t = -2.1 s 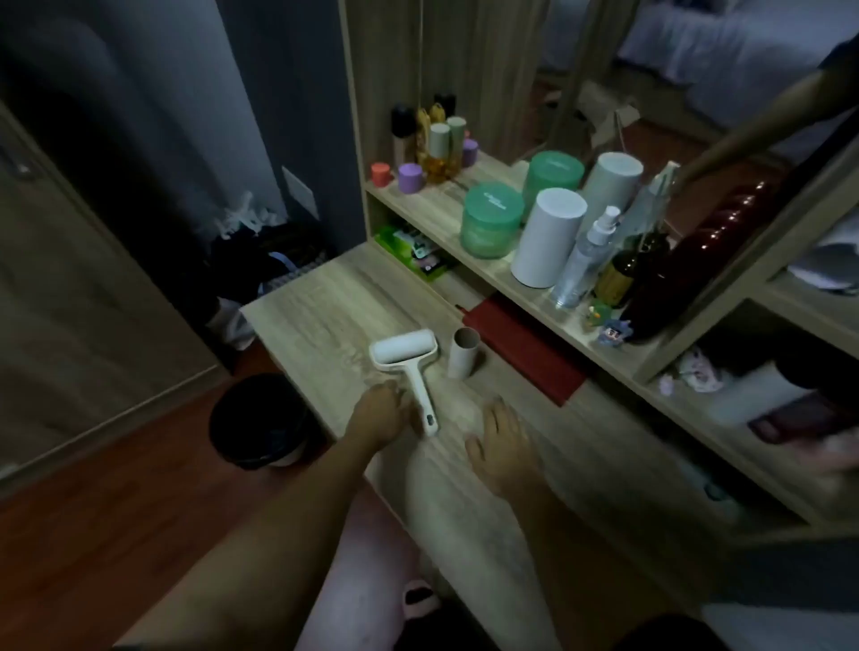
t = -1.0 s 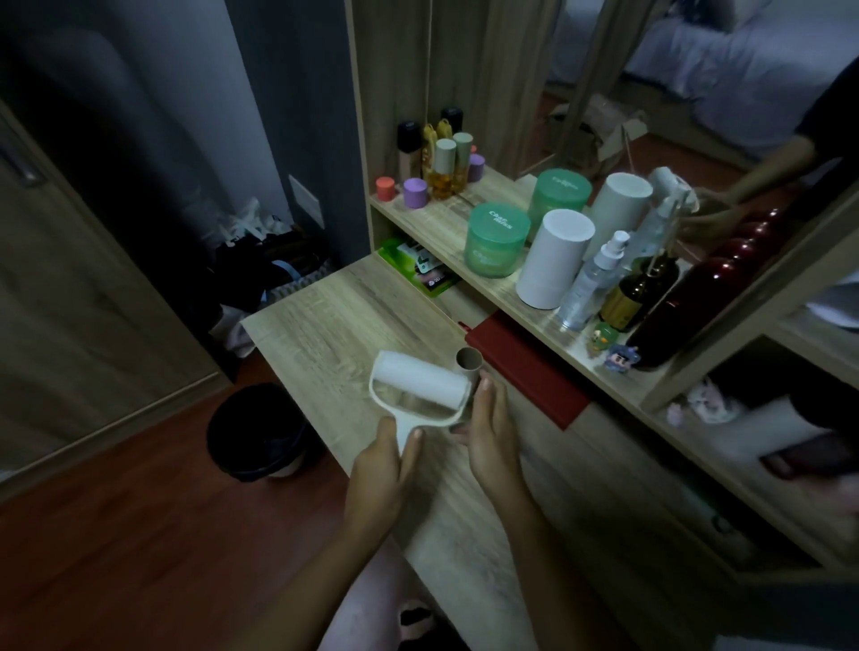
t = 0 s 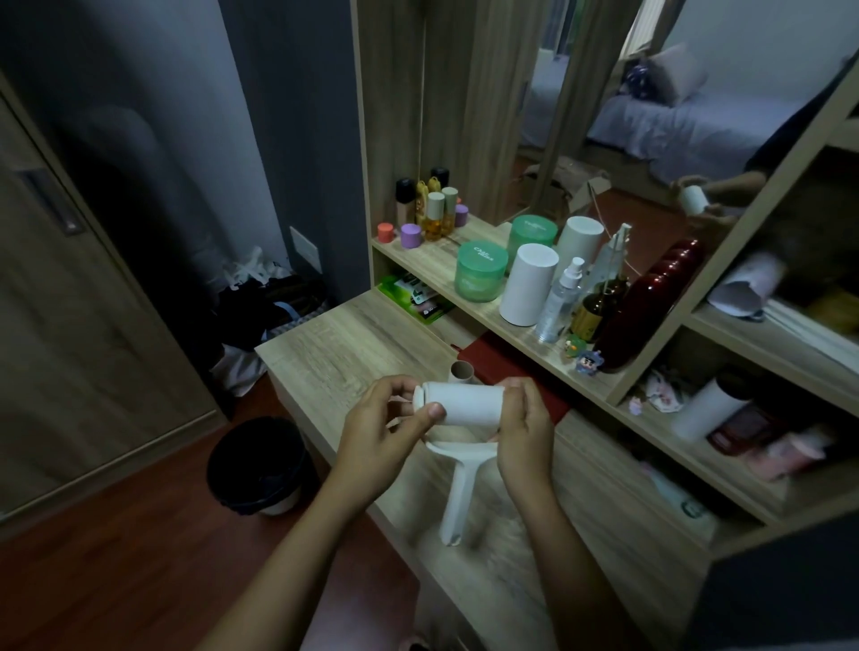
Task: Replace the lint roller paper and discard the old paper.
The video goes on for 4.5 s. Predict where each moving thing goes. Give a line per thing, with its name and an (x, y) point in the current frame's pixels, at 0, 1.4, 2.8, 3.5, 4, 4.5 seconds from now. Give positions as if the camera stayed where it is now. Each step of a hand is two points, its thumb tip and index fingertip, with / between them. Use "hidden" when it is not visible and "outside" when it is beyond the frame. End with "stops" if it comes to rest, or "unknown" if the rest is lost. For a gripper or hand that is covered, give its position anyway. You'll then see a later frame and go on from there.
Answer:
white lint roller handle: (467, 459) (505, 510) (522, 520) stops
white lint paper roll: (463, 404) (479, 465) (461, 451) (453, 444) (442, 450) (475, 423)
round white end cap: hidden hidden hidden (494, 436) (478, 449) (478, 451)
left hand: (438, 407)/(424, 390) (473, 466)/(461, 452) (440, 459)/(433, 453) (435, 453)/(424, 444) (424, 458)/(411, 449) (444, 433)/(442, 424)
right hand: (510, 385)/(491, 388) (506, 449)/(503, 462) (521, 466)/(512, 465) (494, 434)/(494, 425) (480, 436)/(481, 425) (483, 411)/(483, 405)

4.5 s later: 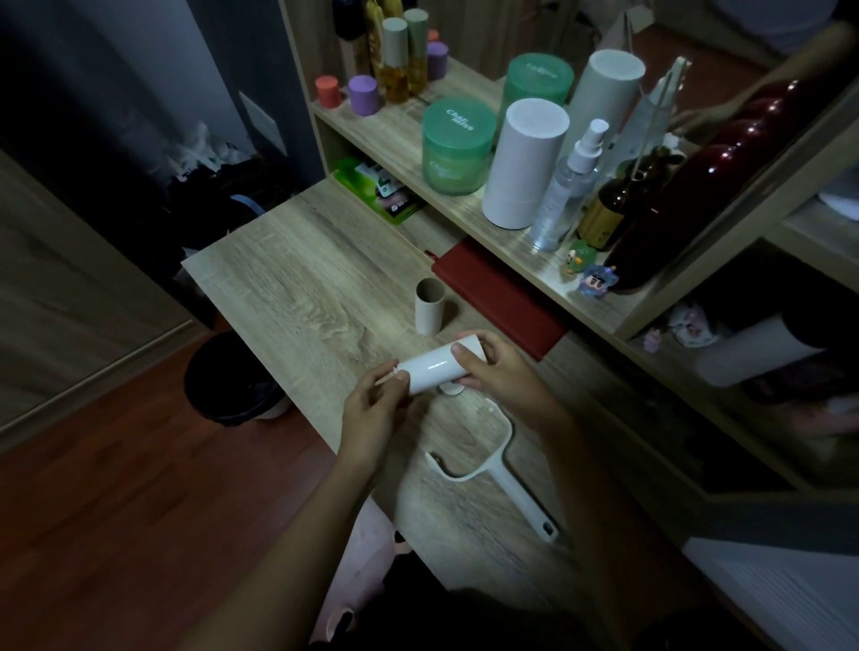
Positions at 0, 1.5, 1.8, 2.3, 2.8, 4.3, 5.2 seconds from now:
white lint paper roll: (440, 365) (186, 404) (170, 356) (207, 348) (245, 379) hidden (251, 394)
round white end cap: (397, 380) (417, 414) (417, 414) (417, 414) (417, 414) (417, 414) hidden
left hand: (403, 375)/(401, 363) (107, 422)/(84, 403) (97, 387)/(75, 381) (130, 358)/(113, 359) (195, 393)/(184, 395) (181, 256)/(187, 257) (434, 432)/(435, 417)
right hand: (452, 348)/(453, 339) (156, 410)/(179, 373) (151, 359)/(163, 335) (178, 344)/(191, 333) (220, 378)/(235, 364) (200, 250)/(212, 203) (430, 312)/(420, 273)

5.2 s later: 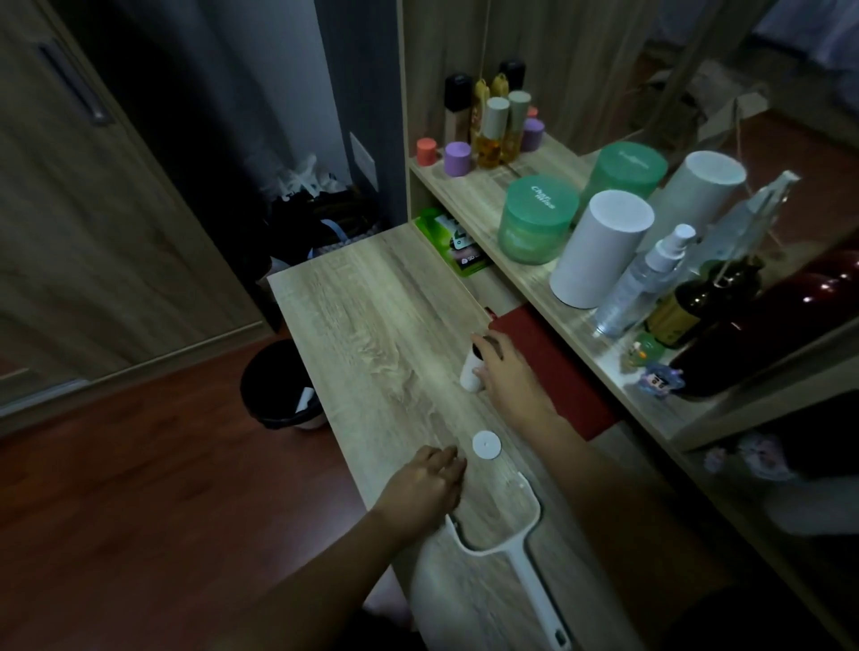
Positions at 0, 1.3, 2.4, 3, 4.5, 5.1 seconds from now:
white lint roller handle: (514, 546) (514, 546) (514, 546) (514, 546) (515, 504) (514, 457)
glossy white lint paper roll: (474, 368) (462, 367) (375, 375) (413, 382) (431, 380) (455, 411)
round white end cap: (486, 444) (486, 444) (454, 386) (471, 393) (452, 397) hidden
left hand: (459, 495)/(463, 477) (414, 388)/(403, 350) (320, 386)/(316, 359) (361, 390)/(361, 368) (417, 368)/(418, 372) (456, 405)/(465, 363)
right hand: (479, 372)/(476, 332) (492, 359)/(480, 344) (448, 407)/(452, 364) (462, 412)/(465, 361) (520, 480)/(524, 474) (520, 413)/(534, 451)

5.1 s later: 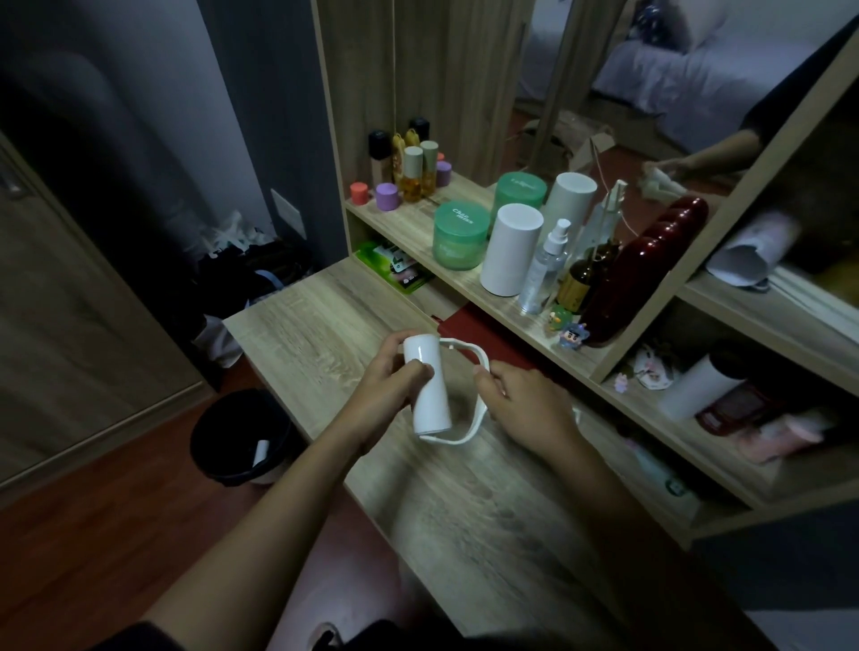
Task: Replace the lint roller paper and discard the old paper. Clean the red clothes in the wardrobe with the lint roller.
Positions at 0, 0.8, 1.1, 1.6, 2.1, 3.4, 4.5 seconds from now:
white lint roller handle: (482, 400) (466, 397) (463, 398) (476, 392) (471, 398) (488, 369) outside
glossy white lint paper roll: (428, 384) (423, 375) (425, 375) (444, 370) (447, 371) (451, 336) outside
left hand: (431, 368)/(431, 338) (451, 387)/(431, 346) (456, 394)/(436, 348) (464, 381)/(433, 355) (470, 385)/(435, 359) (384, 338)/(382, 327) outside
right hand: (480, 367)/(495, 395) (474, 361)/(476, 392) (469, 364)/(472, 394) (481, 372)/(476, 390) (469, 383)/(467, 408) (491, 338)/(480, 357) outside

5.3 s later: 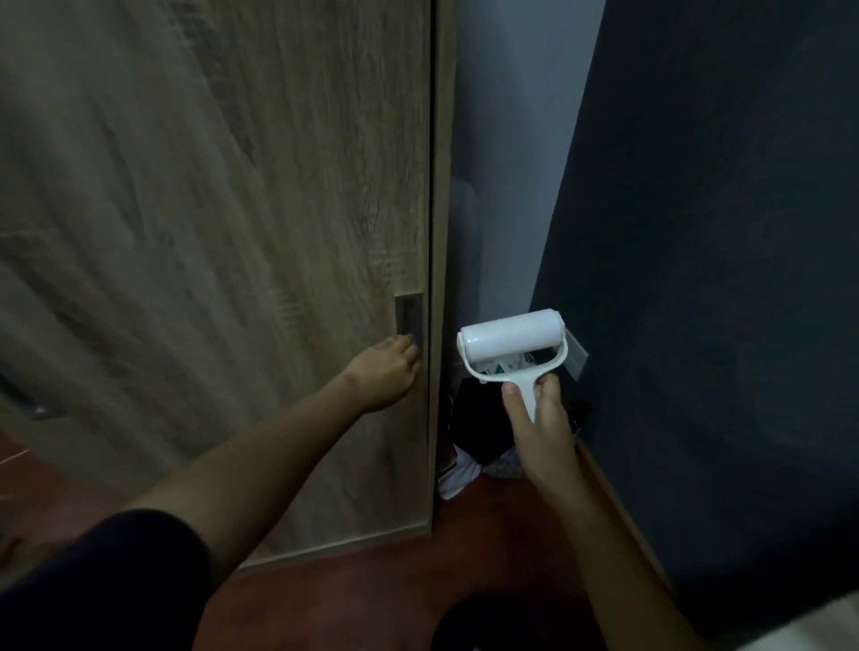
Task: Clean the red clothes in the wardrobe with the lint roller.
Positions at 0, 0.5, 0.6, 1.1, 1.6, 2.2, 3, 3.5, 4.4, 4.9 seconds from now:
white lint roller handle: (525, 380) (509, 343) (496, 337) (369, 316) (226, 340) (162, 334) (207, 244) (8, 158) (83, 278) (141, 321)
glossy white lint paper roll: (511, 336) (498, 304) (485, 297) (354, 273) (208, 293) (142, 286) (188, 204) outside (41, 261) (111, 311)
wooden sliding wardrobe door: (235, 268) (248, 276) (238, 279) (84, 278) outside outside stops
red polo shirt: hidden hidden hidden hidden (155, 207) (155, 207) (75, 219) (92, 199) (42, 187) (41, 188)
left hand: (401, 380)/(390, 380) (405, 352)/(412, 340) (393, 356)/(396, 348) (259, 375)/(272, 361) (67, 401)/(73, 401) (34, 387)/(36, 378) outside outside outside outside
right hand: (504, 384)/(514, 382) (488, 354)/(501, 349) (478, 345)/(489, 341) (349, 327)/(358, 317) (210, 352)/(221, 339) (146, 347)/(155, 335) (189, 252)/(199, 253) outside/(11, 177) (75, 284)/(82, 296) (127, 308)/(147, 304)

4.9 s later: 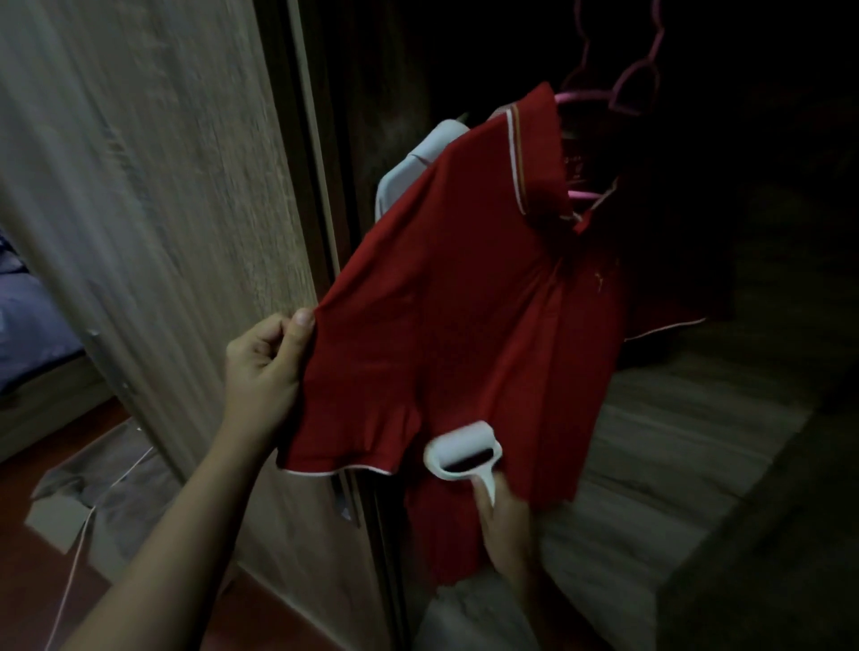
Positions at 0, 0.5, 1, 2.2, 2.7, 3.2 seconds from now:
white lint roller handle: (485, 471) (483, 440) (505, 429) (527, 444) (580, 354) (557, 397)
glossy white lint paper roll: (462, 444) (463, 407) (484, 406) (504, 423) (558, 335) (539, 383)
red polo shirt: (490, 329) (492, 305) (491, 299) (482, 325) (479, 315) (486, 310)
left hand: (303, 312)/(300, 360) (306, 309)/(304, 360) (308, 309)/(303, 361) (314, 308)/(309, 352) (319, 302)/(304, 349) (303, 310)/(302, 349)
right hand: (481, 456)/(493, 445) (470, 445)/(476, 449) (503, 427)/(502, 437) (537, 428)/(527, 436) (586, 350)/(571, 365) (561, 370)/(548, 391)

